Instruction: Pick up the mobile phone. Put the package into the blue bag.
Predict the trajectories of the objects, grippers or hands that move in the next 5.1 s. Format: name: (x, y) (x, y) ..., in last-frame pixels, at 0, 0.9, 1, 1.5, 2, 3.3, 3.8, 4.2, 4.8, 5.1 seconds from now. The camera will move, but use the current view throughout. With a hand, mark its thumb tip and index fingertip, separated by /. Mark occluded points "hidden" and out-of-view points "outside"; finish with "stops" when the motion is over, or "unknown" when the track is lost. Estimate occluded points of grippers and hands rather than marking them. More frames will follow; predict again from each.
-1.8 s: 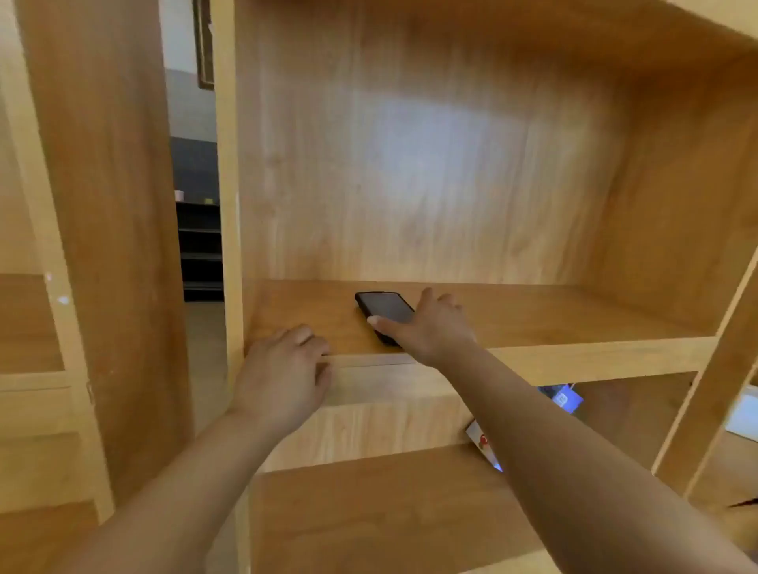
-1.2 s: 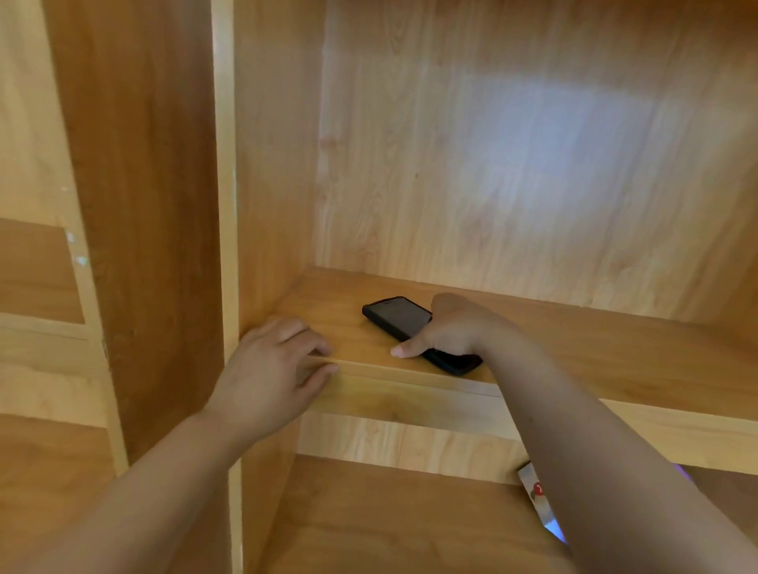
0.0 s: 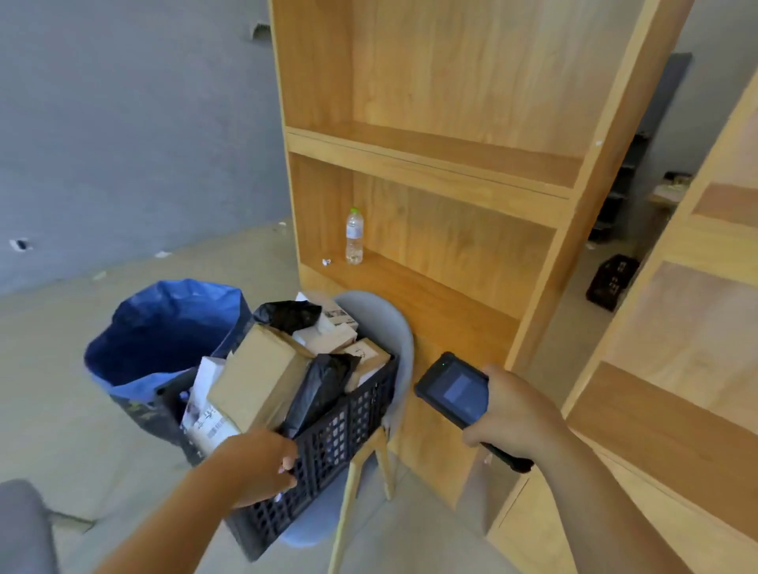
black mobile phone: (464, 400) (340, 329) (343, 331) (307, 368) (277, 393) (258, 394) (207, 290) (175, 287) (163, 316) (132, 331)
brown cardboard box with label: (258, 379) (258, 379) (258, 379) (260, 377) (240, 391) (221, 354) (176, 286) (164, 282) (153, 307) (131, 315)
left hand: (301, 475)/(296, 466) (235, 351)/(233, 343) (246, 341)/(244, 324) (259, 347)/(276, 327) (199, 389)/(205, 376) (158, 345)/(200, 345) (142, 277)/(156, 281) (135, 273)/(148, 275) (128, 312)/(140, 301) (103, 325)/(117, 305)
right hand: (463, 441)/(479, 397) (325, 348)/(350, 325) (324, 348)/(354, 326) (283, 378)/(320, 369) (249, 407)/(291, 392) (226, 396)/(267, 396) (183, 298)/(220, 293) (153, 295)/(195, 283) (147, 332)/(177, 313) (122, 348)/(145, 328)

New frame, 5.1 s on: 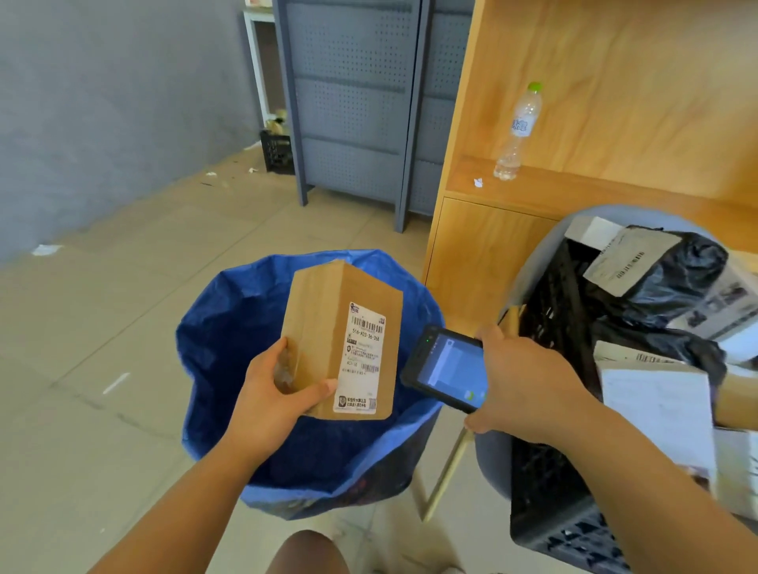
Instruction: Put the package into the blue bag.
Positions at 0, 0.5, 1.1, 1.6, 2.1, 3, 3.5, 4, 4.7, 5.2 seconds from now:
black mobile phone: (451, 370) (441, 377) (436, 384) (429, 380) (437, 379) (372, 345) (376, 353) (427, 343) outside outside
brown cardboard box with label: (342, 341) (319, 354) (311, 359) (305, 355) (307, 356) (306, 404) (291, 407) (309, 437) stops
left hand: (342, 383)/(289, 330) (314, 394)/(273, 345) (305, 396)/(261, 352) (300, 391)/(258, 350) (303, 391)/(260, 350) (310, 386)/(290, 403) (293, 409)/(288, 415) (330, 376)/(323, 377) (617, 403)/(603, 378) (655, 408)/(619, 363)
right hand: (464, 417)/(476, 354) (453, 425)/(462, 348) (453, 427)/(460, 364) (444, 424)/(451, 364) (451, 421)/(458, 360) (377, 367)/(386, 338) (376, 370)/(386, 341) (430, 375)/(446, 336) outside outside

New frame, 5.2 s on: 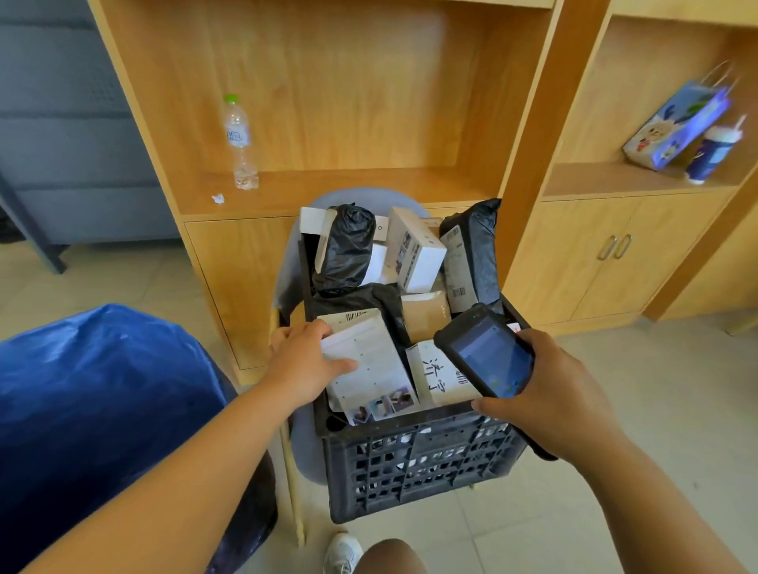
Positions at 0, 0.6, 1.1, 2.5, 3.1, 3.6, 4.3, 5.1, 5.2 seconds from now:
black mobile phone: (488, 355) (517, 342) (562, 364) (278, 443) (262, 445) (150, 448) (131, 425) (131, 404) (135, 397)
white box with label: (367, 367) (377, 252) (422, 352) (86, 392) (70, 407) outside (133, 521) (155, 502) (155, 502)
left hand: (357, 355)/(332, 329) (367, 279)/(340, 220) (423, 355)/(422, 348) (87, 441)/(51, 409) (69, 454)/(34, 420) outside (122, 520)/(115, 535) (112, 497)/(103, 511) (108, 484)/(103, 493)
right hand: (472, 402)/(508, 341) (489, 382)/(541, 321) (527, 400)/(583, 352) (290, 496)/(294, 391) (265, 502)/(273, 390) (154, 491)/(163, 415) (142, 439)/(138, 405) (145, 427)/(146, 387) (147, 422)/(152, 380)

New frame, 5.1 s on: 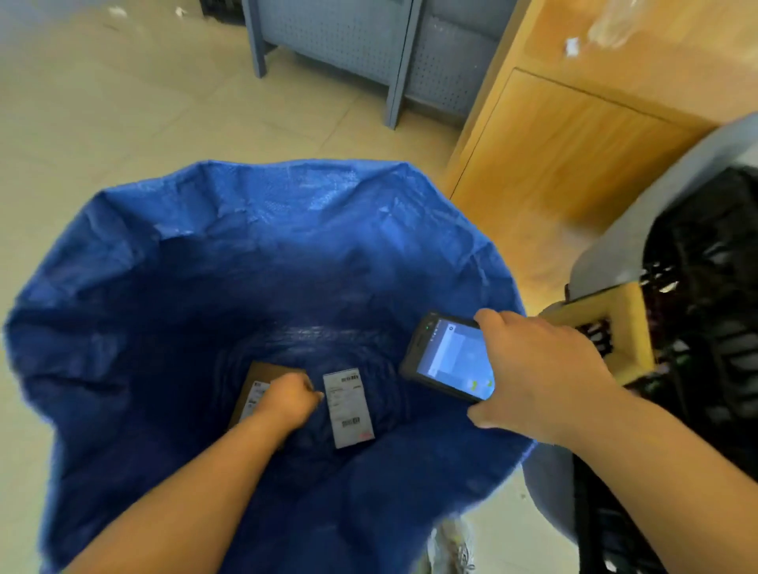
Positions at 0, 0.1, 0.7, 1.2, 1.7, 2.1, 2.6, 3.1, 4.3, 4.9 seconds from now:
black mobile phone: (451, 357) (491, 370) outside outside outside outside hidden hidden hidden outside
black plastic mailer with label: outside outside outside outside outside outside outside outside (597, 434) (366, 425)
left hand: (320, 390)/(312, 402) (332, 386)/(324, 392) outside outside outside outside unknown
right hand: (466, 406)/(484, 347) (504, 427)/(529, 360) outside outside outside outside unknown

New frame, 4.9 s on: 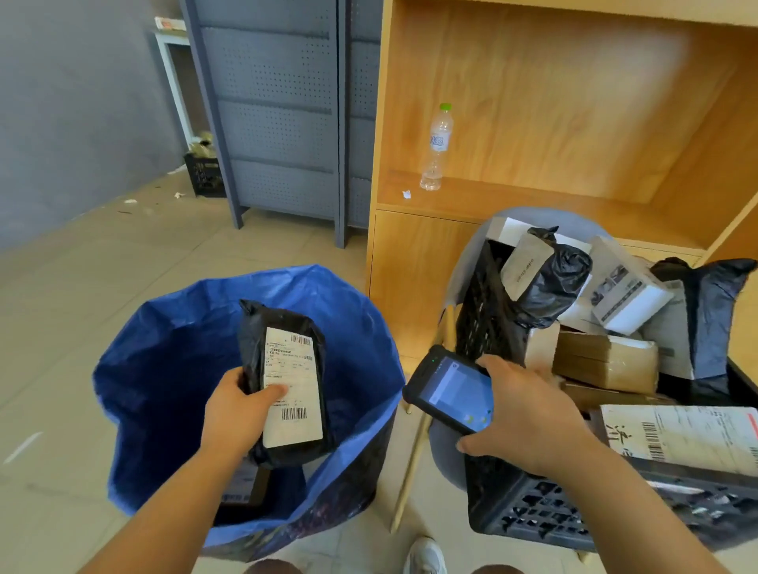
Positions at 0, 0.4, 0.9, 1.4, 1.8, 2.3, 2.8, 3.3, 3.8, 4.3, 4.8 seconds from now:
black mobile phone: (454, 393) (367, 369) (322, 367) (331, 373) (332, 357) (416, 352) (650, 374) (702, 353) (752, 369) (751, 378) outside
black plastic mailer with label: (288, 385) (243, 417) (273, 444) (308, 452) (301, 460) stops
crumpled black plastic mailer with label: (545, 277) (545, 277) (545, 277) (545, 277) (545, 277) (545, 277) (545, 277) (551, 277) (594, 297) (593, 315) (601, 294)
left hand: (281, 386)/(263, 370) (242, 415)/(220, 411) (269, 436)/(260, 438) (292, 446)/(291, 452) (284, 431)/(280, 439) (315, 390)/(310, 389) (494, 346)/(493, 345) (572, 291)/(540, 252) (628, 344)/(622, 322) (622, 318)/(553, 299) (607, 292)/(574, 269)
right hand: (450, 437)/(470, 370) (369, 399)/(382, 357) (328, 385)/(334, 353) (331, 390)/(336, 360) (336, 379)/(345, 348) (412, 390)/(435, 348) (623, 411)/(673, 361) (677, 383)/(725, 341) (720, 401)/outside (721, 408)/outside (733, 412)/outside

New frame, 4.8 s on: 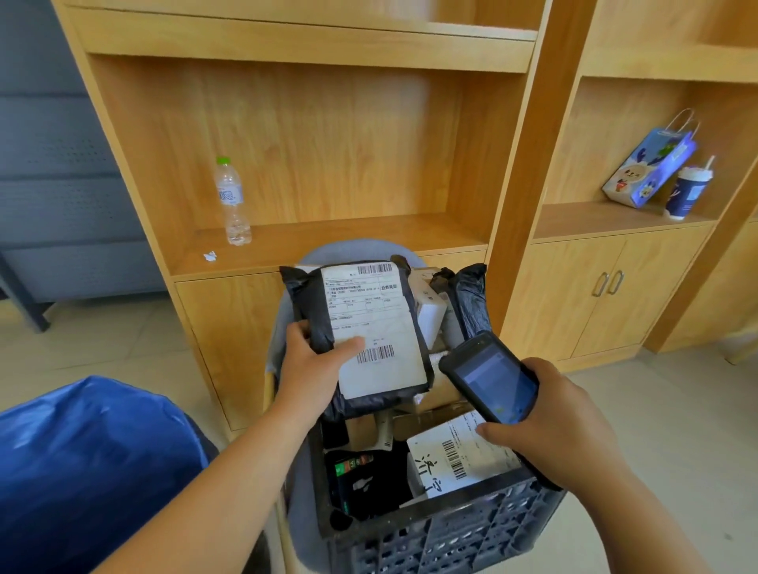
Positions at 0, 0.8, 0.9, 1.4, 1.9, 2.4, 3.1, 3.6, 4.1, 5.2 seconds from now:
black mobile phone: (491, 382) (242, 548) (228, 558) (212, 570) outside (82, 525) (122, 521) (104, 510) (176, 506) (489, 383)
crumpled black plastic mailer with label: (365, 335) (43, 496) (31, 506) (4, 522) outside outside outside outside hidden hidden
left hand: (361, 336)/(330, 319) (3, 528)/outside outside outside outside outside outside outside (57, 573)/outside (373, 372)/(341, 351)
right hand: (474, 426)/(512, 365) outside/(268, 489) outside/(254, 497) outside/(231, 499) outside/(157, 540) (97, 556)/(103, 500) (122, 545)/(127, 500) (116, 537)/(122, 489) (179, 566)/(204, 477) (480, 422)/(507, 363)

